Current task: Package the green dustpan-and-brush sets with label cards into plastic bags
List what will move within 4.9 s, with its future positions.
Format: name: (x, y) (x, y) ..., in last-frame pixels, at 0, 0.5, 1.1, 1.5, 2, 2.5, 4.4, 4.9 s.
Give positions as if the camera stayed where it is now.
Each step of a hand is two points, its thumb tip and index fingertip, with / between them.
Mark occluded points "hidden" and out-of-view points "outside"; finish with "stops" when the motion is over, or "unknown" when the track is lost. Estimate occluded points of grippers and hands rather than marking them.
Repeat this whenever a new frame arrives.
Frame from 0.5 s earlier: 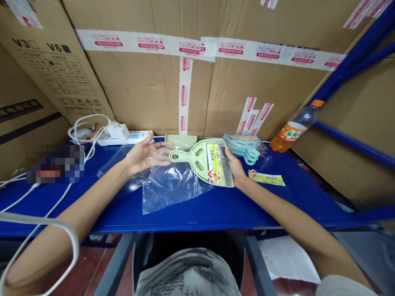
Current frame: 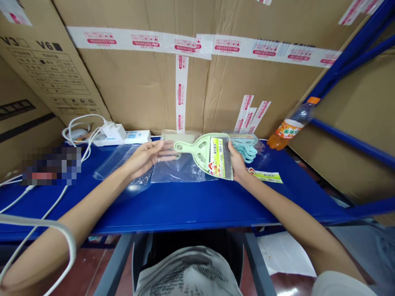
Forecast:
green dustpan-and-brush set with label: (209, 155) (202, 161) (201, 161) (201, 159) (200, 155) (196, 153) (207, 147) (258, 125)
clear plastic bag: (178, 162) (184, 165) (184, 166) (189, 163) (193, 157) (200, 154) (216, 148) (263, 125)
left hand: (167, 142)/(174, 142) (175, 153)/(180, 147) (176, 153)/(181, 150) (174, 152)/(179, 150) (172, 149)/(177, 148) (168, 145)/(173, 146) (170, 146)/(177, 145) (172, 152)/(180, 148)
right hand: (226, 140)/(217, 143) (217, 144)/(209, 147) (209, 156)/(211, 149) (217, 146)/(210, 145) (225, 139)/(209, 145) (222, 146)/(217, 142) (228, 143)/(226, 142) (267, 123)/(267, 110)

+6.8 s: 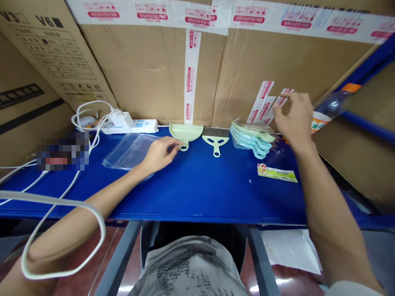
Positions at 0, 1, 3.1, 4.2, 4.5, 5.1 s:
green dustpan: (186, 133) (191, 145) (199, 159) (206, 155) stops
green brush with gray bristles: (216, 139) (221, 133) (202, 160) (206, 153) stops
left hand: (179, 147)/(182, 147) (177, 161)/(175, 163) (173, 162)/(185, 158) (184, 156)/(188, 150) (187, 153)/(189, 148) (188, 155)/(188, 152)

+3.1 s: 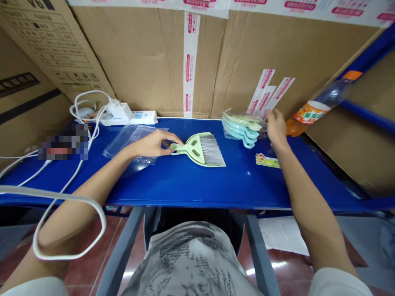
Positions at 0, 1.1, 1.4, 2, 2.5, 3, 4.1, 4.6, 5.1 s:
green dustpan: (200, 149) (207, 145) (207, 143) (207, 143) (208, 141) (209, 137) (210, 136) (205, 132) (207, 130)
green brush with gray bristles: (202, 150) (207, 143) (207, 143) (208, 142) (208, 142) (207, 147) (209, 149) (205, 136) (205, 131)
left hand: (174, 151)/(185, 148) (185, 144)/(189, 140) (187, 141)/(189, 138) (189, 143)/(189, 141) (187, 141)/(188, 138) (188, 141)/(188, 139) (191, 143)/(190, 142) (185, 135)/(185, 134) (186, 135)/(186, 133)

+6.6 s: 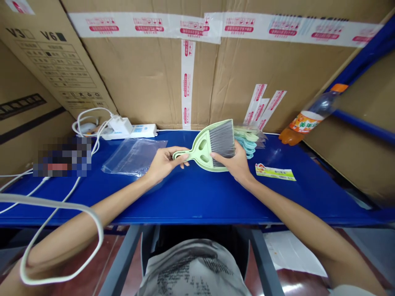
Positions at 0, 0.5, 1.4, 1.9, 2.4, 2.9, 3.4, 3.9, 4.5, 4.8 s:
green dustpan: (211, 149) (212, 149) (212, 150) (207, 157) (201, 165) (201, 167) (200, 166) (199, 167) (202, 175) (202, 175)
green brush with gray bristles: (210, 144) (211, 146) (211, 145) (206, 157) (201, 164) (201, 165) (201, 165) (199, 166) (202, 176) (202, 176)
yellow-green label card: (275, 173) (275, 173) (275, 173) (275, 173) (275, 173) (275, 173) (270, 176) (228, 164) (203, 160) (203, 165)
left hand: (194, 156)/(192, 153) (194, 158)/(192, 154) (192, 154)/(190, 152) (183, 166)/(190, 159) (180, 166)/(187, 168) (187, 173)/(195, 176) (182, 195)/(180, 191) (188, 168)/(190, 169) (189, 158)/(191, 153) (190, 166)/(192, 168)
right hand: (211, 152)/(220, 142) (210, 154)/(220, 143) (211, 152)/(222, 143) (215, 152)/(216, 145) (209, 171)/(203, 149) (243, 165)/(245, 168) (256, 182)/(258, 171) (229, 161)/(231, 157) (213, 157)/(214, 156) (214, 161)/(211, 163)

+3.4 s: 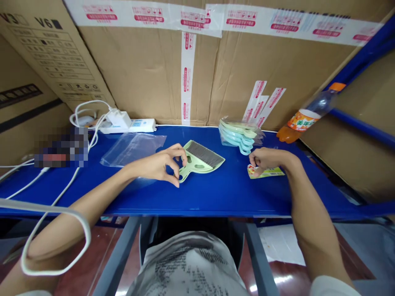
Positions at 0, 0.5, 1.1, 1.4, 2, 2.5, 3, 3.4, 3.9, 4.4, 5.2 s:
green dustpan: (199, 160) (198, 161) (200, 169) stops
green brush with gray bristles: (199, 160) (198, 160) (200, 170) stops
yellow-green label card: (266, 172) (226, 159) (201, 155) (202, 160) stops
left hand: (181, 188)/(179, 184) (186, 163)/(189, 163) (188, 153)/(190, 148) (189, 161)/(191, 163) (186, 172)/(195, 160) (187, 178)/(196, 157) (186, 176)/(195, 154) (178, 147)/(180, 144) (187, 167)/(193, 162) (186, 165)/(193, 161) (164, 138)/(159, 142)
right hand: (252, 177)/(255, 167) (227, 156)/(229, 152) (211, 152)/(212, 151) (212, 156)/(209, 158) (212, 157)/(210, 152) (214, 157)/(214, 152) (214, 156)/(213, 153) (218, 152)/(217, 151) (215, 161)/(213, 157) (215, 162)/(215, 159) (221, 141)/(227, 153)

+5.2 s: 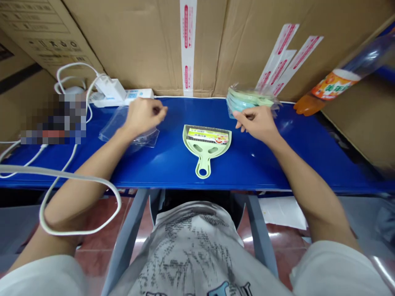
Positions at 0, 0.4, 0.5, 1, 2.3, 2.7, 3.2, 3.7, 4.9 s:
green dustpan: (206, 144) (206, 144) (206, 144) (206, 144) (208, 131) (208, 123) (204, 129) (194, 144) (209, 105)
green brush with gray bristles: (206, 145) (206, 145) (206, 145) (206, 145) (207, 132) (208, 124) (204, 130) (193, 145) (209, 105)
yellow-green label card: (207, 136) (207, 136) (207, 136) (207, 136) (211, 124) (212, 118) (208, 124) (202, 138) (217, 103)
clear plastic bag: (128, 132) (140, 128) (142, 130) (144, 139) (152, 164) (170, 169) (175, 162) (180, 154) (195, 116)
left hand: (165, 111)/(160, 116) (151, 119)/(133, 118) (152, 122)/(136, 119) (157, 136)/(162, 128) (167, 146)/(168, 147) (187, 150)/(185, 152) (194, 143)/(193, 148) (194, 137)/(197, 140) (177, 109)/(183, 111)
right hand: (231, 113)/(236, 127) (228, 117)/(234, 130) (229, 118)/(233, 131) (230, 128)/(228, 132) (232, 126)/(228, 125) (231, 122)/(231, 123) (227, 125)/(227, 125) (219, 136)/(213, 132) (234, 117)/(234, 111)

